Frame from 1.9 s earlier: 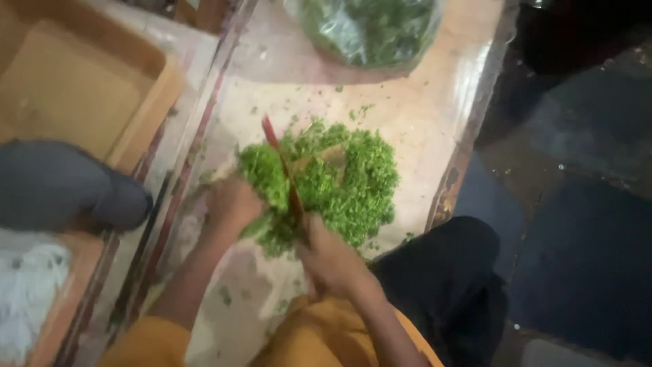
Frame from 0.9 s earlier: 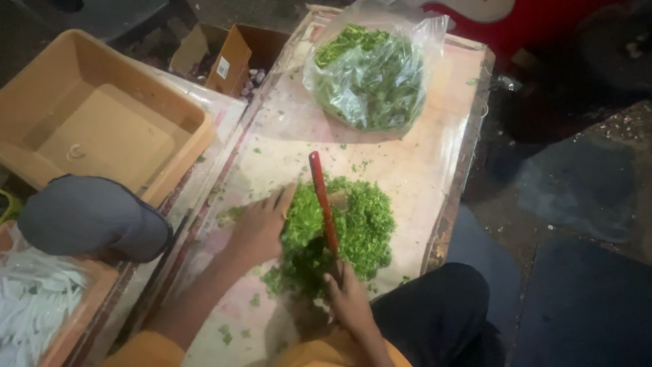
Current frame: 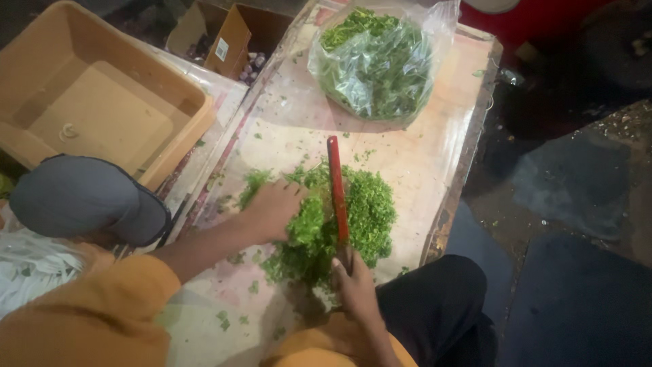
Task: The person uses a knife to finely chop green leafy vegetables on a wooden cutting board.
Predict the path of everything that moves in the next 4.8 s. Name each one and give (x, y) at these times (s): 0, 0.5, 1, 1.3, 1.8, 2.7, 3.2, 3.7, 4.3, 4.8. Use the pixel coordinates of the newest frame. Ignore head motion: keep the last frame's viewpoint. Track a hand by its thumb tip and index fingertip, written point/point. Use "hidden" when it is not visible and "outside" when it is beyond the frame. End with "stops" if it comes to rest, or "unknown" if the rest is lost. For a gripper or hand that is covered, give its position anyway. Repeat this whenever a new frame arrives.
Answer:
long red-bladed knife: (339, 206) (321, 200) (320, 192) (323, 190) (324, 199) (315, 202) (331, 182) (372, 195) (392, 206) (396, 203)
bunch of green leafy herbs: (306, 216) (303, 206) (304, 209) (308, 208) (308, 203) (299, 202) (305, 197) (307, 204) stops
left hand: (283, 236)/(300, 196) (289, 219)/(289, 209) (291, 229)/(289, 213) (296, 227)/(294, 215) (297, 213)/(296, 204) (290, 219)/(284, 204) (299, 218)/(293, 198) (302, 223)/(296, 198) (302, 230)/(293, 204) (300, 230)/(291, 201)
right hand: (335, 260)/(339, 254) (315, 256)/(330, 238) (316, 260)/(325, 245) (317, 257)/(328, 241) (325, 253)/(335, 245) (314, 260)/(326, 246) (333, 235)/(346, 231) (363, 238)/(370, 235) (378, 243)/(377, 247) (379, 248)/(378, 250)

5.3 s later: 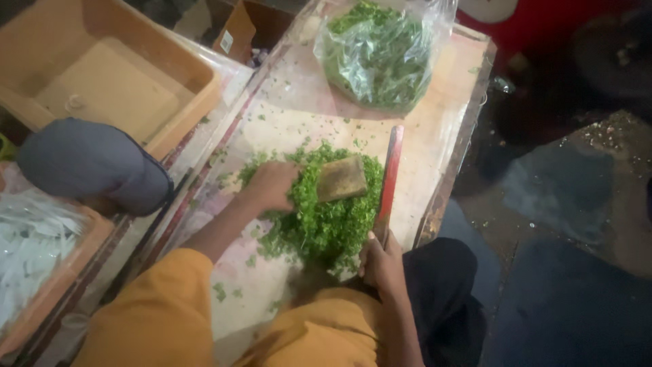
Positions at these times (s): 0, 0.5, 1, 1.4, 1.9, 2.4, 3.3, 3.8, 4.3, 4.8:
long red-bladed knife: (388, 192) (388, 190) (385, 188) (386, 188) (388, 188) (381, 192) (350, 191) (338, 197) (334, 186) (331, 193)
bunch of green leafy herbs: (304, 191) (312, 194) (318, 203) (320, 202) (320, 188) (326, 194) (322, 205) (322, 201) stops
left hand: (293, 209)/(296, 175) (300, 221)/(295, 196) (304, 210)/(331, 162) (320, 227)/(327, 174) (320, 200)/(330, 177) (312, 209)/(337, 161) (298, 203)/(319, 179) (302, 201)/(305, 200) (307, 200)/(305, 195) (300, 204)/(297, 194)
right hand: (370, 234)/(370, 239) (368, 234)/(370, 234) (366, 235)/(366, 234) (367, 235)/(367, 235) (368, 237)/(369, 235) (364, 239)/(365, 238) (340, 248)/(349, 246) (329, 254)/(345, 237) (323, 245)/(340, 227) (308, 253)/(328, 233)

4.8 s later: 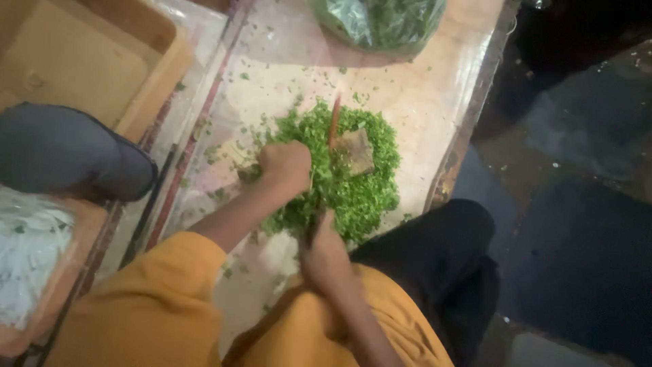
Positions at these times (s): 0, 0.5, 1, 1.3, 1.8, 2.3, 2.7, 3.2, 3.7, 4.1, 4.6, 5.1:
long red-bladed knife: (330, 163) (325, 160) (326, 171) (317, 145) (333, 160) (327, 156) (327, 163) (338, 160) (319, 137) (320, 164) (314, 136) (315, 148)
bunch of green leafy herbs: (316, 171) (315, 172) (311, 164) (314, 166) (316, 175) (325, 181) (320, 183) (320, 185) (316, 171) (314, 173) (313, 165) (313, 162)
left hand: (297, 177)/(292, 165) (302, 183)/(291, 172) (299, 180)/(289, 171) (300, 181)/(291, 172) (297, 181)/(296, 172) (301, 187)/(305, 176) (296, 176)/(301, 173) (300, 174)/(302, 169) (295, 173)/(298, 172) (295, 173)/(299, 172) (297, 174)/(300, 170) (298, 177)/(291, 170)
right hand: (310, 232)/(330, 208) (321, 228)/(335, 205) (330, 232)/(336, 210) (302, 229)/(320, 203) (341, 220)/(353, 213) (323, 232)/(337, 210) (347, 226)/(356, 216) (345, 210)/(355, 203) (327, 211)/(338, 190) (314, 222)/(326, 211) (318, 209)/(325, 194) (322, 216)/(329, 197)

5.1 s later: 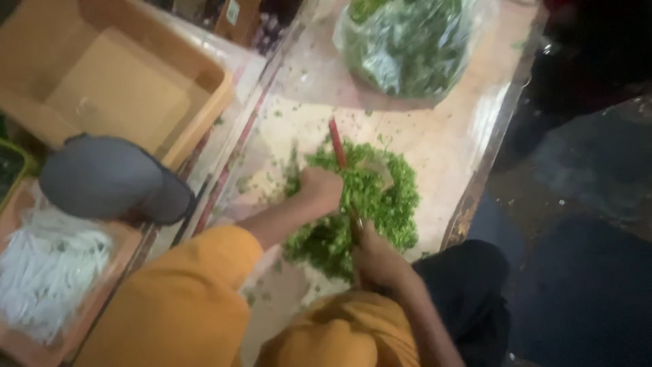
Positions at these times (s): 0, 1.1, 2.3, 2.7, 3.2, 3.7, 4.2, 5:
long red-bladed knife: (347, 183) (366, 184) (389, 185) (392, 188) (388, 185) (395, 187) (394, 194) (381, 200)
bunch of green leafy herbs: (342, 194) (347, 186) (360, 212) (367, 228) (368, 215) (371, 222) (368, 221) (366, 212)
left hand: (326, 207)/(320, 200) (330, 194)/(325, 179) (339, 233)/(349, 201) (347, 245)/(356, 201) (345, 228)/(356, 197) (345, 235)/(372, 193) (338, 228)/(371, 193) (345, 221)/(350, 207)
right hand: (350, 250)/(357, 231) (360, 240)/(370, 237) (375, 234)/(377, 233) (378, 235)/(377, 234) (375, 234)/(377, 235) (379, 240)/(379, 240) (382, 253)/(390, 245) (374, 265)/(390, 242)

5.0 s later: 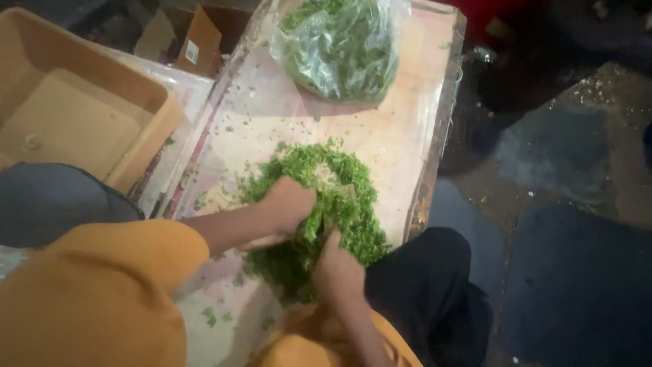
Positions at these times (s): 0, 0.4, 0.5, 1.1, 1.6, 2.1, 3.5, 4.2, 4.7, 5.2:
long red-bladed knife: (327, 199) (323, 206) (325, 214) (321, 217) (325, 213) (323, 201) (334, 222) (320, 192) (322, 204) (323, 201)
right hand: (328, 262)/(342, 238) (323, 269)/(338, 242) (322, 280)/(338, 255) (308, 290)/(328, 268) (314, 270)/(333, 247) (319, 279)/(328, 259) (334, 266)/(341, 254) (304, 250)/(318, 241) (324, 262)/(333, 250) (324, 250)/(329, 244)

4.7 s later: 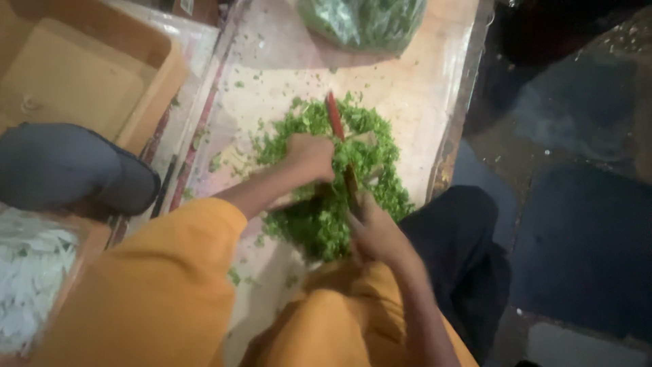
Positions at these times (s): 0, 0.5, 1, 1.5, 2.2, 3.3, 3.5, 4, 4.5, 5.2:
long red-bladed knife: (345, 161) (347, 158) (337, 167) (332, 168) (321, 147) (330, 154) (336, 158) (324, 175) (319, 162) (315, 159)
bunch of green leafy herbs: (335, 161) (333, 162) (323, 153) (317, 149) (314, 148) (315, 150) (313, 151) (302, 158) (298, 147) (295, 148)
left hand: (328, 180)/(318, 167) (326, 179)/(316, 169) (318, 172)/(306, 160) (316, 169)/(307, 152) (316, 172)/(304, 162) (310, 168)/(302, 156) (314, 171)/(305, 152) (302, 175)/(284, 146) (306, 173)/(277, 136) (306, 168)/(281, 142)
right hand: (349, 221)/(357, 209) (351, 209)/(354, 203) (321, 236)/(334, 229) (335, 228)/(344, 224) (313, 215)/(330, 205) (329, 215)/(339, 205) (336, 221)/(346, 214) (332, 234)/(338, 221) (326, 223)/(333, 213) (322, 226)/(331, 213)

